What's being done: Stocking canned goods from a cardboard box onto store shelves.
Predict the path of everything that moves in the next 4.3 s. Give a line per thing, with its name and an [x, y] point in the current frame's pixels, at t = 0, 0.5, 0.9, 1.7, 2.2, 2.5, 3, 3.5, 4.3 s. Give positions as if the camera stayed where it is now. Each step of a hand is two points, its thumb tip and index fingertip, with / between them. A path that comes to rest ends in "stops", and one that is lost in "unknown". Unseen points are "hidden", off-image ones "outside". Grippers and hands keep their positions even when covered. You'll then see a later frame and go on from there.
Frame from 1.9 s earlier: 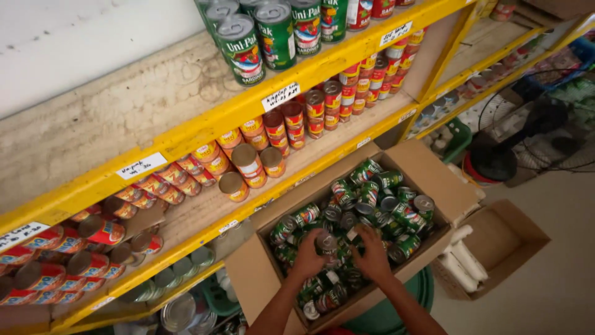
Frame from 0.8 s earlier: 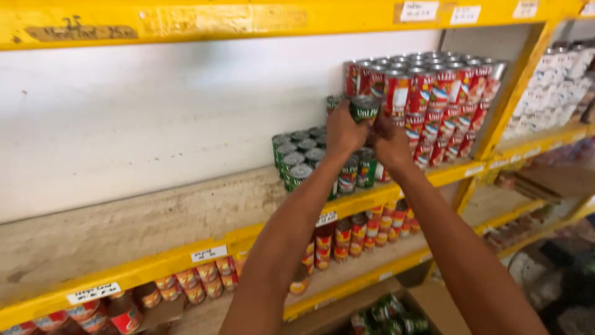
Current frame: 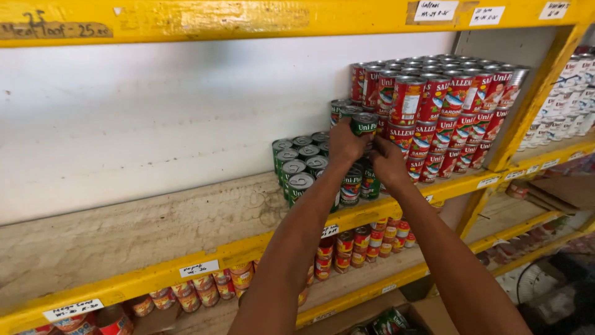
green Uni-Pak sardine can: [363, 128] [354, 144] stops
green Uni-Pak sardine can: hidden hidden outside outside [366, 313] [370, 175] [366, 142] [365, 140] hidden
left hand: [372, 136]/[357, 125] [382, 168]/[359, 140] outside outside [364, 332]/[353, 286] [381, 193]/[357, 152] [375, 148]/[353, 126] [374, 153]/[356, 133] [360, 315]/[359, 304]
right hand: [372, 152]/[366, 138] [398, 191]/[395, 175] outside outside outside/[384, 312] [383, 200]/[394, 182] [378, 166]/[374, 151] [375, 169]/[377, 151] outside/[376, 332]

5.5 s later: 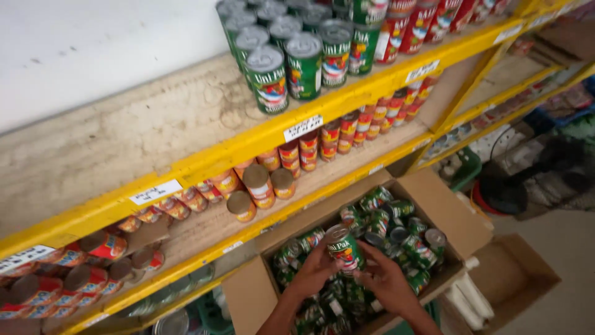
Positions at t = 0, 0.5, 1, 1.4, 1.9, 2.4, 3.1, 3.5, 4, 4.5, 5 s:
green Uni-Pak sardine can: [343, 248] [348, 171] outside outside outside hidden hidden hidden outside stops
green Uni-Pak sardine can: hidden hidden hidden hidden hidden hidden [323, 276] [319, 271] [335, 234] outside outside
left hand: [342, 262]/[341, 235] [344, 187]/[330, 128] outside outside outside unknown
right hand: [355, 272]/[358, 242] [370, 193]/[368, 151] outside outside outside [372, 141]/[364, 103] [340, 317]/[337, 301] [337, 309]/[337, 292] [343, 248]/[349, 214] outside outside

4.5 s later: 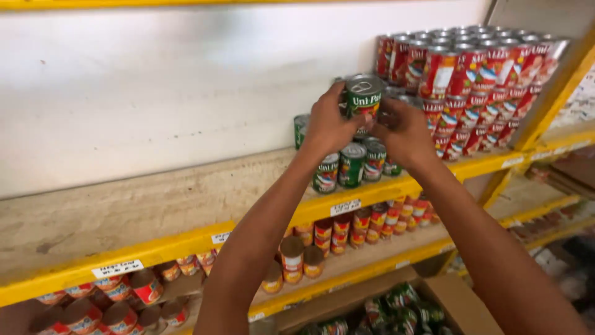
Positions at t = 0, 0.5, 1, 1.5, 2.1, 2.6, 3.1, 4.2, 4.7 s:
green Uni-Pak sardine can: hidden hidden hidden hidden hidden outside [372, 327] [374, 106] [364, 103]
left hand: [371, 119]/[354, 83] [355, 103]/[344, 80] [362, 109]/[345, 86] [373, 134]/[355, 107] outside outside [354, 325]/[356, 301] [383, 124]/[361, 85] [370, 111]/[353, 89]
right hand: [366, 124]/[368, 104] [365, 112]/[354, 105] [368, 116]/[359, 108] [388, 182]/[385, 163] outside outside [389, 331]/[370, 326] [386, 134]/[389, 114] [371, 124]/[362, 118]

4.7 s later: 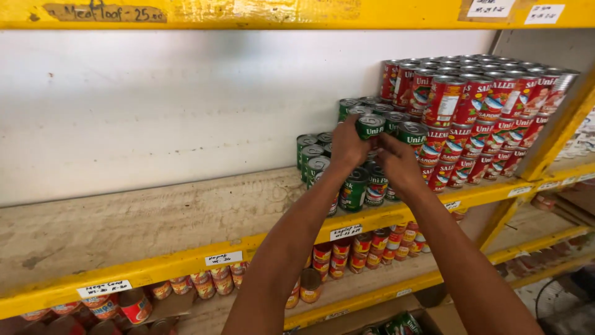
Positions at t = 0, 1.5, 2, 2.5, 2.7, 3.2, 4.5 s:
green Uni-Pak sardine can: [370, 129] [387, 145] stops
green Uni-Pak sardine can: hidden hidden outside outside outside [417, 152] [418, 132]
left hand: [376, 138]/[360, 115] [394, 212]/[379, 188] outside outside outside/[361, 327] [407, 178]/[397, 151] [412, 185]/[404, 166]
right hand: [378, 152]/[368, 145] [401, 218]/[397, 197] outside outside outside [416, 167]/[430, 145] [419, 194]/[425, 179]

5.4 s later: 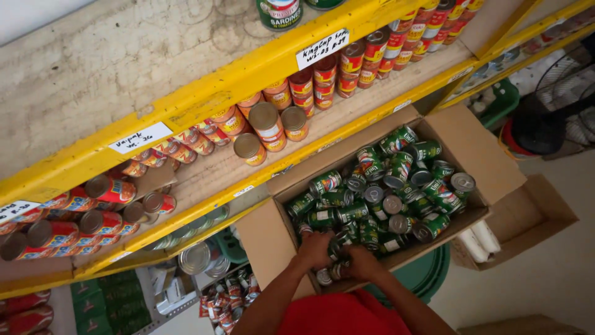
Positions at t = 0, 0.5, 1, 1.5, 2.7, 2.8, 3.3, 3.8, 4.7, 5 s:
green Uni-Pak sardine can: [335, 248] [345, 214] [368, 194] outside outside outside hidden hidden hidden hidden
green Uni-Pak sardine can: hidden hidden hidden hidden hidden hidden hidden [355, 253] [370, 113] outside
left hand: [330, 259]/[332, 237] [332, 216]/[335, 205] [368, 215]/[353, 166] outside outside outside [328, 115]/[302, 97] [351, 255]/[353, 248] [370, 150]/[361, 99] outside
right hand: [343, 269]/[341, 255] [360, 224]/[362, 207] [370, 201]/[388, 175] outside outside outside [375, 179]/[367, 141] [353, 263]/[352, 248] [392, 134]/[416, 85] outside

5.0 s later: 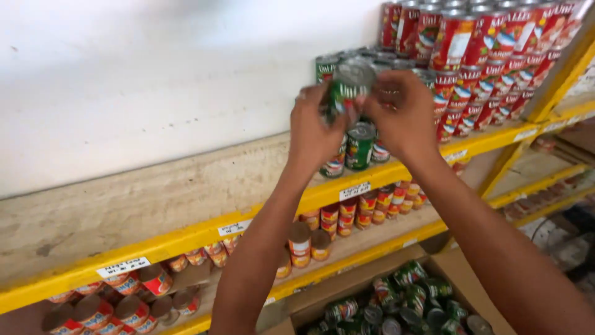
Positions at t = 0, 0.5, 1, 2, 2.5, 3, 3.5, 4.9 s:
green Uni-Pak sardine can: [351, 91] [347, 79] [351, 78] hidden hidden hidden [335, 99] [335, 99]
green Uni-Pak sardine can: hidden hidden hidden outside outside outside [388, 314] [350, 88]
left hand: [349, 112]/[334, 83] [343, 91]/[333, 77] [352, 92]/[340, 79] outside outside outside/[372, 325] [373, 322]/[364, 286] [356, 98]/[335, 73]
right hand: [361, 103]/[378, 82] [367, 68]/[353, 79] [372, 72]/[359, 79] outside outside outside/[393, 321] [404, 329]/[405, 307] [365, 108]/[361, 93]

